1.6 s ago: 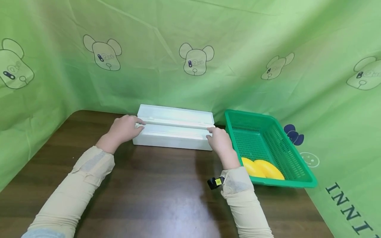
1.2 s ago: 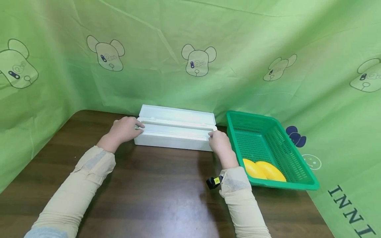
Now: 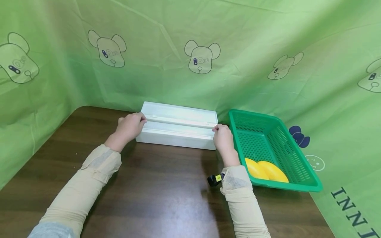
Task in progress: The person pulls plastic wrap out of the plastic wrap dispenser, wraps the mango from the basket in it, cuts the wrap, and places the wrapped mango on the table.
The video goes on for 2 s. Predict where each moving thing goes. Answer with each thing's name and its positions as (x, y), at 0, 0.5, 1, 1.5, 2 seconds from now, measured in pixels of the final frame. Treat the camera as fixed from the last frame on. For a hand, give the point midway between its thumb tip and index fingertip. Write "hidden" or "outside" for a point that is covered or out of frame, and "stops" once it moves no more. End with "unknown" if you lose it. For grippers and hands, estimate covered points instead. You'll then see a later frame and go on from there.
clear plastic wrap sheet: (179, 128) (179, 126) (180, 121) stops
left hand: (148, 122) (147, 116) (143, 109) (140, 107) (136, 103)
right hand: (219, 131) (222, 126) (226, 119) (231, 116) (235, 113)

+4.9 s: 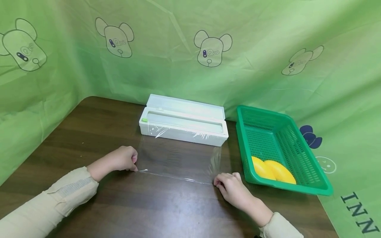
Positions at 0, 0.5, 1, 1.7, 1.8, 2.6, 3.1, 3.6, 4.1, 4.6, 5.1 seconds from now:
yellow mango: (263, 169) (263, 169) (263, 169) (261, 167) (261, 167) (260, 165) (260, 161) (262, 143) (210, 139) (182, 145) (178, 152)
clear plastic wrap sheet: (179, 156) (179, 159) (179, 157) (179, 158) (179, 158) (179, 158) (179, 158) (178, 158) (178, 157) (173, 159) (173, 160)
right hand: (220, 187) (225, 190) (230, 182) (264, 161) (263, 162) (261, 165) (262, 161) (264, 143) (213, 139) (183, 146) (180, 153)

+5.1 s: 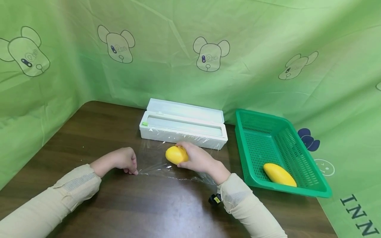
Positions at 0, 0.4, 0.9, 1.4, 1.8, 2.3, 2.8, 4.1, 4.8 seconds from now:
clear plastic wrap sheet: (173, 163) (172, 163) (172, 162) (173, 160) (178, 158) (181, 156) (182, 155) (190, 155) (183, 151)
left hand: (137, 174) (137, 174) (137, 173) (140, 168) (155, 159) (174, 153) (178, 155) stops
right hand: (180, 156) (180, 159) (179, 159) (180, 158) (180, 158) (180, 157) (181, 157) (221, 174) (200, 153)

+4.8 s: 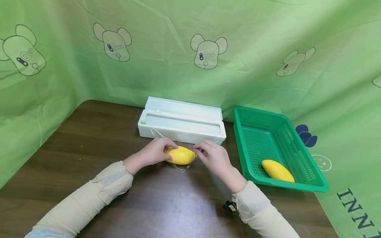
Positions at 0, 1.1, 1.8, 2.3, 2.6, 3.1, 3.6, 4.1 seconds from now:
yellow mango: (180, 155) (179, 155) (180, 152) (180, 149) (181, 146) stops
clear plastic wrap sheet: (182, 149) (181, 151) (180, 148) (181, 144) (181, 142) stops
left hand: (178, 154) (180, 155) (182, 152) (182, 150) (183, 145) (183, 138) (183, 136) (181, 135)
right hand: (198, 150) (187, 158) (186, 152) (188, 148) (191, 145) (191, 142) (194, 140) (206, 133)

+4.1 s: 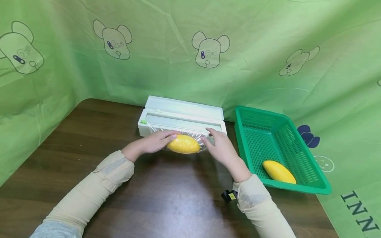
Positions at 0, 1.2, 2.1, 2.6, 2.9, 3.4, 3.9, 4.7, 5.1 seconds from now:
right hand: (207, 133) (188, 140) (191, 139) (191, 140) (192, 140) (192, 141) stops

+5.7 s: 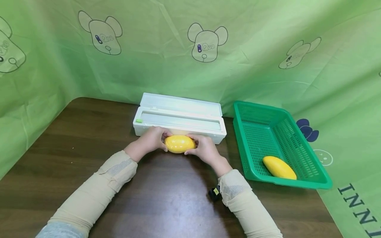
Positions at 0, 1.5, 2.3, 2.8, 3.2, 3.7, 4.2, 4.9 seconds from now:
left hand: (173, 145) (173, 154) (175, 146) (173, 143) (174, 142) (174, 142) stops

